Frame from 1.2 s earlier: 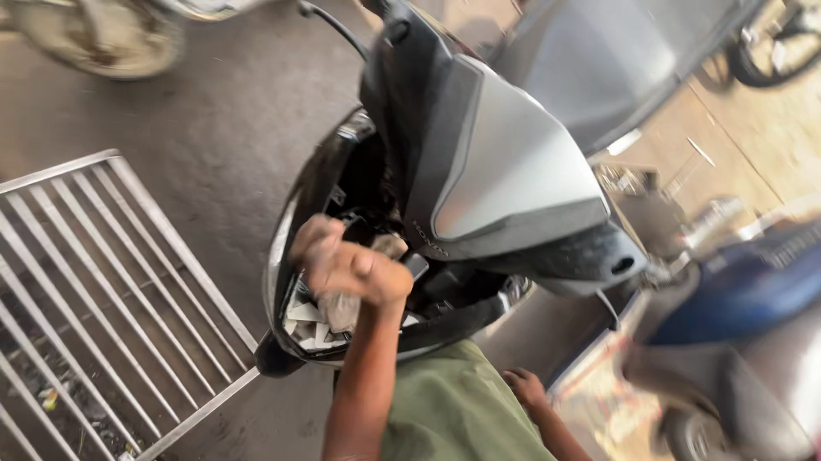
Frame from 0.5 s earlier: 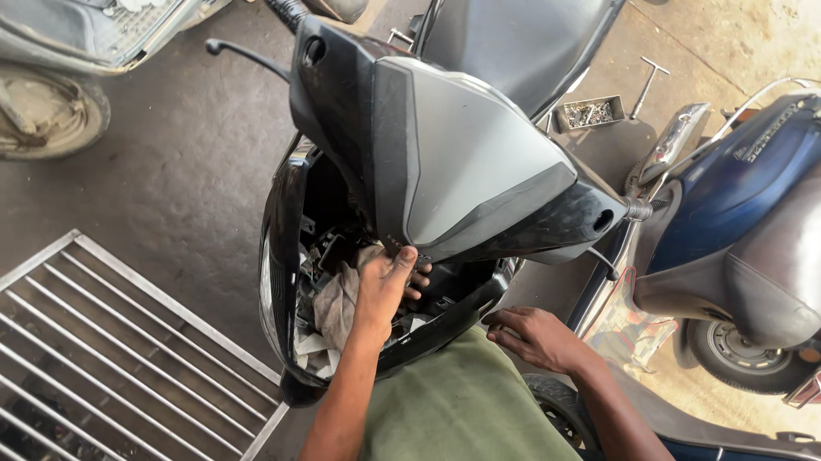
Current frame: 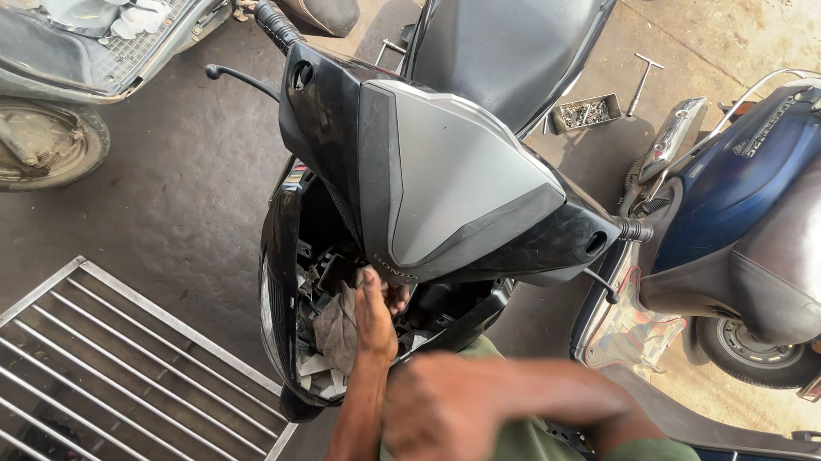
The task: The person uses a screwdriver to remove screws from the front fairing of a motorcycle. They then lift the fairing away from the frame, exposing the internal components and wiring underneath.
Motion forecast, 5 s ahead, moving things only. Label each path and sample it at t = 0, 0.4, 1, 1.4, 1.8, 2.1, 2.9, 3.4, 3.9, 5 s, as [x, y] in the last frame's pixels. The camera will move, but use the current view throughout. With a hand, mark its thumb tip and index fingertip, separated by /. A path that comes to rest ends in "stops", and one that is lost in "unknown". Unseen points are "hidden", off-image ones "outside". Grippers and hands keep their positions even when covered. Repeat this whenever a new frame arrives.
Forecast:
black and silver scooter handlebar fairing: [443, 179] [442, 173] [435, 173] [438, 173] [441, 172] [441, 174] [448, 170] [452, 167] [447, 161] [455, 162]
left hand: [367, 259]/[404, 275] [346, 261]/[385, 256] [394, 264]/[395, 264] [399, 267]/[398, 265] [400, 269]/[391, 258] [405, 269]/[396, 271] [411, 222]/[338, 168] [390, 215]/[343, 169] [319, 228]/[317, 191] [295, 262]/[227, 243]
right hand: [418, 452]/[438, 424] [364, 414]/[382, 380] [481, 171]/[500, 128] [487, 153]/[494, 129] [490, 154]/[498, 130] [490, 155]/[503, 127] [478, 168]/[509, 123] [492, 172]/[523, 141] [403, 309]/[440, 281] [333, 397]/[361, 371]

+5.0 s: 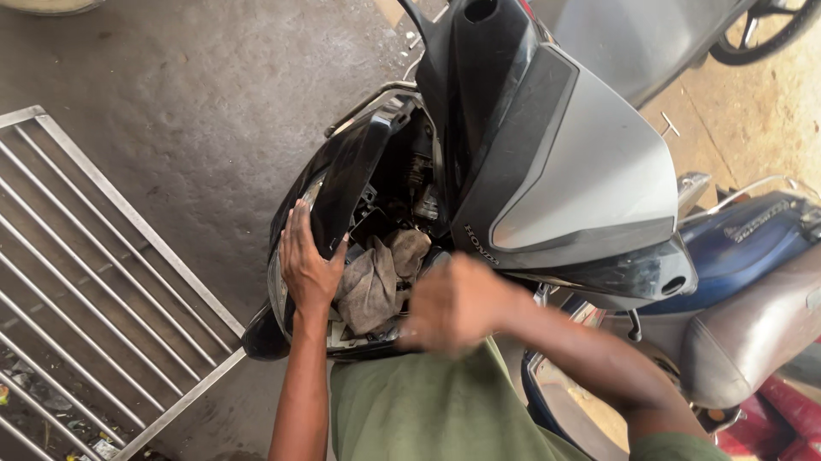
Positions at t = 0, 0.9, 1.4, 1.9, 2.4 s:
black and silver scooter handlebar fairing: [568, 164] [568, 164] [560, 176] [557, 177] [544, 176]
left hand: [364, 210]/[300, 165] [365, 214]/[312, 175] [474, 248]/[423, 198] [495, 241]/[432, 188] [488, 252]/[430, 192]
right hand: [390, 367]/[424, 348] [400, 348]/[431, 336] [473, 327]/[490, 336] [482, 323]/[486, 325] [476, 271]/[456, 264]

